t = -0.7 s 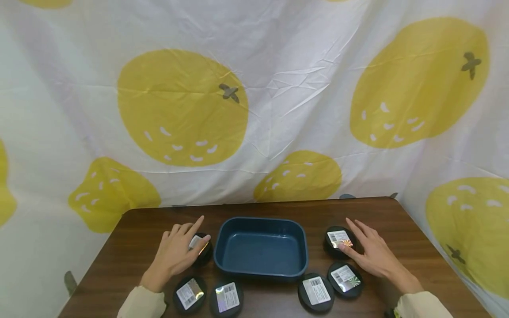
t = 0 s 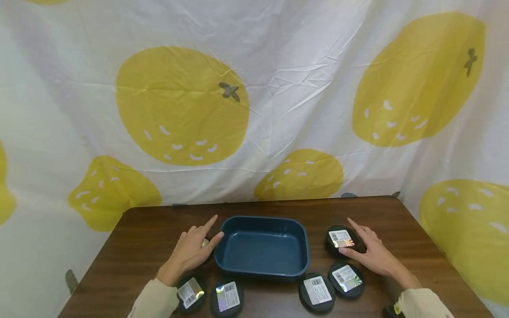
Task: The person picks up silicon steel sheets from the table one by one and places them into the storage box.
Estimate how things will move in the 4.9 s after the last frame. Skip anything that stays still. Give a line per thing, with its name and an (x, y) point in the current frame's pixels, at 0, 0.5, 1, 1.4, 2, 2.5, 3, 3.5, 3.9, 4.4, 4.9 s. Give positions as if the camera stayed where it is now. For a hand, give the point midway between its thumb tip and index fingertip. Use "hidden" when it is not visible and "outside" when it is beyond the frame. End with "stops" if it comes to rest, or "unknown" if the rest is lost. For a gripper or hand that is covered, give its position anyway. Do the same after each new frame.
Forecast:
black disc with barcode label: (341, 239) (341, 239) (341, 239) (341, 239) (341, 240) (341, 239) (342, 235) (332, 230) (319, 229) (298, 230) (281, 232)
right hand: (343, 229) (340, 228) (337, 229) (336, 230) (335, 233) (334, 233) (336, 228) (324, 223) (310, 222) (292, 225) (275, 227)

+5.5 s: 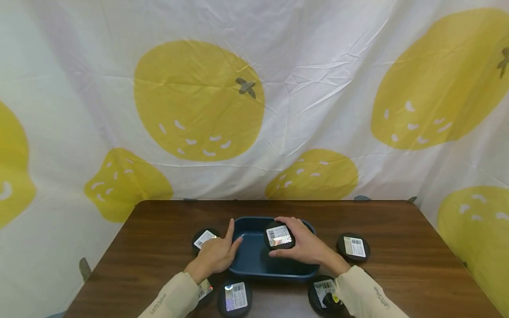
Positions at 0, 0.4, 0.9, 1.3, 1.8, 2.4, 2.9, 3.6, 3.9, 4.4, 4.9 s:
black disc with barcode label: (279, 236) (274, 242) (270, 248) (271, 250) (271, 251) stops
right hand: (275, 231) (270, 237) (267, 243) (268, 245) (268, 245) (268, 246) (269, 246) (270, 246) (270, 247) (271, 245) (272, 236)

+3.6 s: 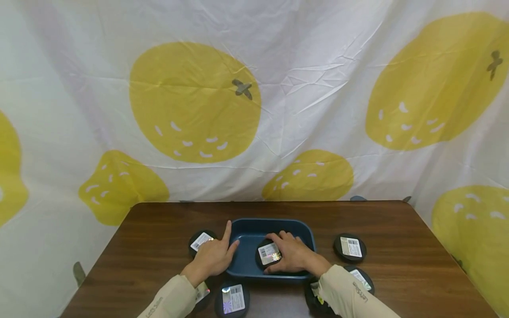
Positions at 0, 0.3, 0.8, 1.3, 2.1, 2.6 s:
right hand: (267, 248) (267, 248) (268, 247) (269, 237) (300, 235) (320, 238)

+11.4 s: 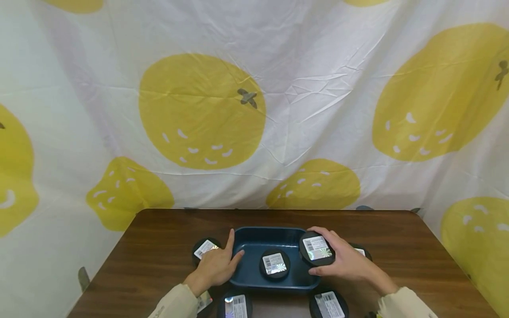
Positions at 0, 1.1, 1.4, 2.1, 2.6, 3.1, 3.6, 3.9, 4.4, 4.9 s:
black disc with barcode label: (317, 248) (306, 249) (303, 248) (289, 246) (288, 246) (287, 247) stops
right hand: (309, 244) (299, 244) (295, 243) (284, 241) (283, 243) (284, 243) (286, 245) (285, 245) stops

